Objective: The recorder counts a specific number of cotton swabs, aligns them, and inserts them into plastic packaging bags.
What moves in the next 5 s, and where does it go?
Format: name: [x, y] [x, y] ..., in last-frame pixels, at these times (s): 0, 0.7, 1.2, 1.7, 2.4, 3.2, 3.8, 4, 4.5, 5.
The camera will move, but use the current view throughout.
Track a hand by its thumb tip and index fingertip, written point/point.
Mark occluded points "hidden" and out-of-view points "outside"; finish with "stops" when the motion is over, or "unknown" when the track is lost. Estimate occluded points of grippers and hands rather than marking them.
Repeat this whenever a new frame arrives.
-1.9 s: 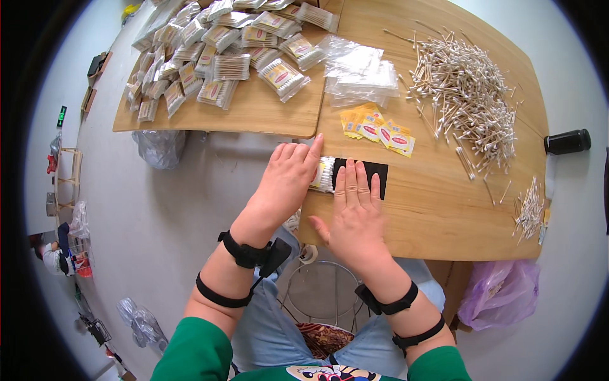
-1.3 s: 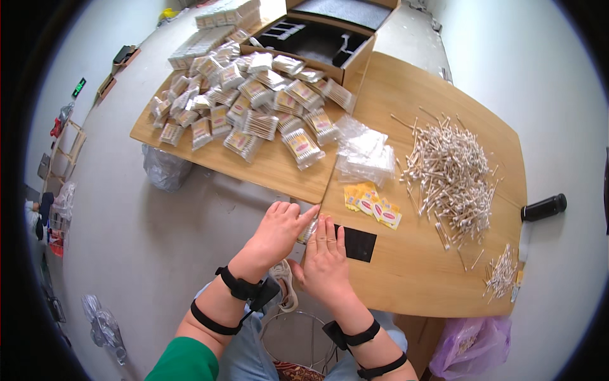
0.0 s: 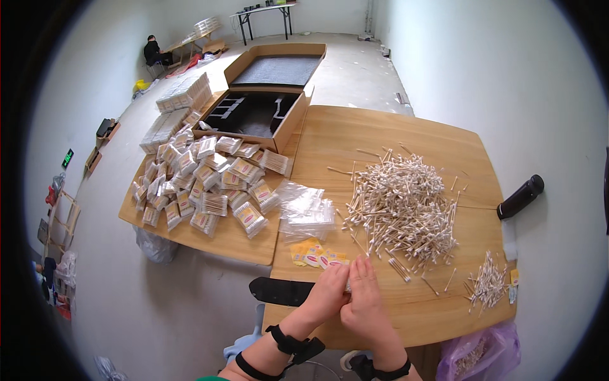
filled packet of cotton swabs: [347, 285] [353, 298] [352, 307] [352, 291] [357, 282] [351, 287] [357, 290] [352, 289] [357, 290] [358, 287]
left hand: [351, 290]/[353, 270] [360, 311]/[372, 300] [357, 322]/[364, 318] [362, 299]/[363, 294] [356, 286]/[361, 277] [352, 285]/[352, 286] [351, 284]/[355, 283] [356, 288]/[359, 285] [353, 282]/[361, 282] [353, 281]/[357, 280]
right hand: [350, 300]/[354, 263] [357, 297]/[360, 293] [358, 303]/[361, 304] [363, 292]/[366, 291] [364, 283]/[370, 278] [357, 283]/[365, 286] [362, 285]/[365, 287] [361, 285]/[364, 288] [366, 283]/[364, 287] [368, 285]/[370, 284]

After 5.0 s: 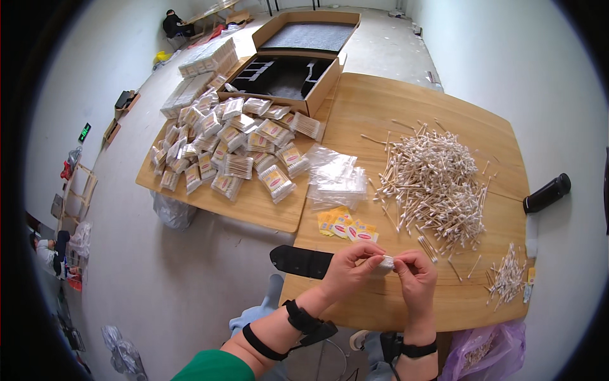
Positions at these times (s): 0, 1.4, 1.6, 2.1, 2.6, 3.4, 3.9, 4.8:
filled packet of cotton swabs: [385, 264] [384, 270] [385, 270] [392, 268] [394, 270] [271, 162] stops
empty clear plastic bag: hidden hidden hidden hidden hidden hidden [324, 163] [368, 282]
left hand: [379, 257]/[383, 256] [385, 263]/[381, 262] [385, 264]/[381, 262] [387, 265]/[384, 260] [382, 268]/[378, 264] [298, 189]/[297, 174] [327, 179]/[325, 162] [378, 266]/[376, 271]
right hand: [394, 262]/[396, 261] [389, 266]/[392, 264] [390, 266]/[394, 264] [395, 268]/[403, 267] [404, 268]/[412, 266] [412, 256]/[416, 257] [422, 255]/[425, 256] [386, 271]/[386, 275]

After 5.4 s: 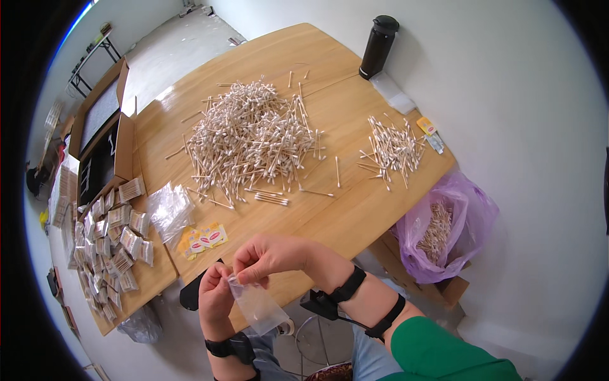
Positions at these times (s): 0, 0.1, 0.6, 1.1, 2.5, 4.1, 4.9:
empty clear plastic bag: [257, 305] [254, 305] hidden hidden [175, 291] [198, 297] [198, 297]
small bunch of cotton swabs: [272, 198] [272, 198] [272, 198] [272, 198] [272, 198] [272, 198] [276, 212]
left hand: [223, 277]/[226, 276] [221, 278]/[225, 277] [262, 348]/[270, 331] [301, 377]/[291, 361] [181, 295]/[168, 277] [243, 258]/[229, 239] [272, 220]/[258, 198]
right hand: [236, 282]/[244, 282] [232, 280]/[240, 280] [284, 357]/[257, 352] [308, 376]/[283, 380] [294, 373]/[278, 365] [288, 373]/[276, 366] [309, 223]/[304, 223]

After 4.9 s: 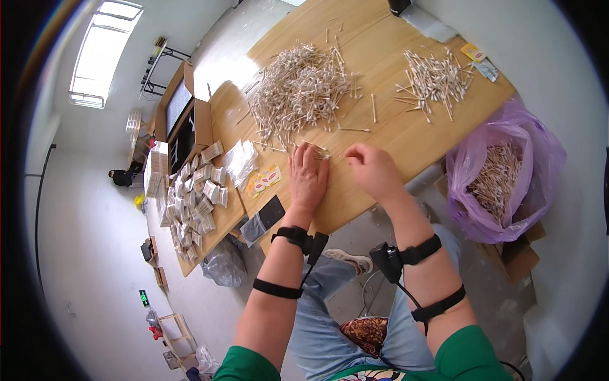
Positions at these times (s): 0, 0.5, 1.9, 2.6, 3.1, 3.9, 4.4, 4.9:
small bunch of cotton swabs: [318, 153] [319, 165] [314, 165] [312, 166] [312, 166] stops
left hand: [322, 163]/[308, 144] [324, 176]/[309, 153] [307, 180]/[303, 177] [309, 178]/[304, 165] [313, 179]/[300, 162] [313, 177]/[300, 162] [306, 176]/[294, 165] [295, 178]/[287, 166]
right hand: [343, 160]/[341, 161] [351, 150]/[348, 146] [350, 153]/[346, 149] unknown

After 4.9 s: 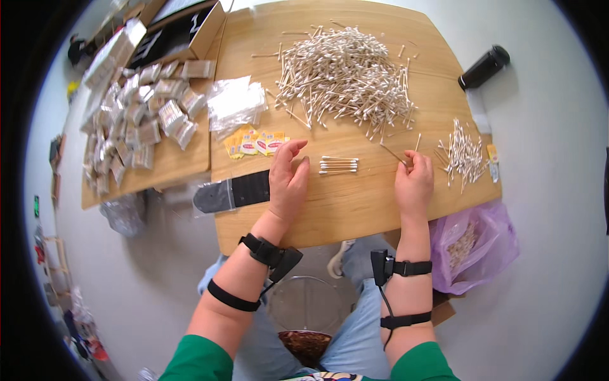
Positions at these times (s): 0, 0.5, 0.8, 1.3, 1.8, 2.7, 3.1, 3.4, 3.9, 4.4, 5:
single cotton swab: [394, 154] [337, 164] [338, 165] [338, 165] hidden hidden hidden hidden hidden hidden hidden
single cotton swab: [418, 143] [418, 143] [419, 147] [357, 150] [321, 177] hidden hidden hidden hidden hidden hidden
single cotton swab: hidden hidden hidden [305, 135] [305, 141] [319, 151] [328, 172] [328, 172] [328, 172] hidden hidden
single cotton swab: hidden hidden hidden hidden hidden hidden hidden [332, 139] [329, 158] [326, 176] hidden
left hand: [304, 162]/[302, 145] [307, 154]/[308, 135] [324, 156]/[321, 132] [305, 165]/[303, 158] [300, 158]/[296, 148] [298, 146]/[301, 129] [307, 141]/[307, 122] [305, 166]/[317, 148] [312, 157]/[310, 154] [315, 156]/[311, 152] [314, 176]/[322, 155]
right hand: [403, 165]/[406, 156] [359, 162]/[356, 160] [420, 155]/[425, 149] [375, 156]/[371, 152] [343, 174]/[335, 173] [339, 155]/[344, 152] [350, 169]/[350, 165] [357, 162]/[357, 158] [348, 161]/[349, 160] [339, 174]/[333, 173] [398, 141]/[398, 140]

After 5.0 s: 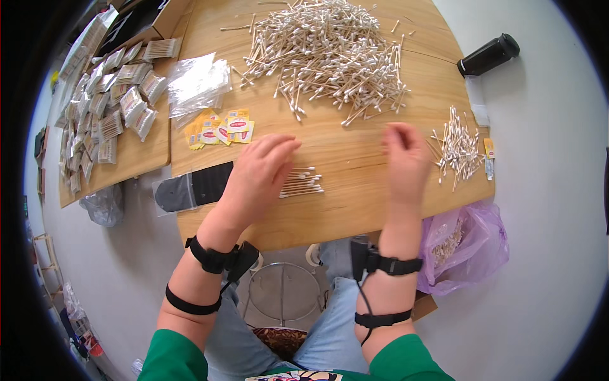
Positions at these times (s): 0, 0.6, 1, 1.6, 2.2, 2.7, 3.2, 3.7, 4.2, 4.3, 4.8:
small bunch of cotton swabs: [301, 183] [309, 181] [304, 182] [289, 179] [287, 182] [287, 182] [287, 182] [287, 182] [286, 184] [286, 184] [292, 183]
single cotton swab: hidden hidden hidden hidden [300, 100] [301, 127] [291, 154] [296, 165] [282, 168] [280, 168] [288, 167]
left hand: [286, 167]/[296, 143] [310, 214]/[306, 166] [299, 176]/[286, 133] [248, 158]/[266, 131] [242, 142]/[260, 125] [257, 142]/[261, 123] [271, 155]/[280, 147] [268, 161]/[281, 160] [250, 155]/[266, 133] [249, 156]/[267, 132] [283, 173]/[281, 140]
right hand: [387, 129]/[387, 128] [363, 145]/[369, 133] [344, 152]/[331, 139] [327, 152]/[304, 135] [303, 131]/[304, 118] [308, 139]/[315, 127] [307, 156]/[312, 152] [423, 134]/[426, 136] [320, 155]/[303, 140] [317, 156]/[297, 141] [321, 170]/[316, 188]

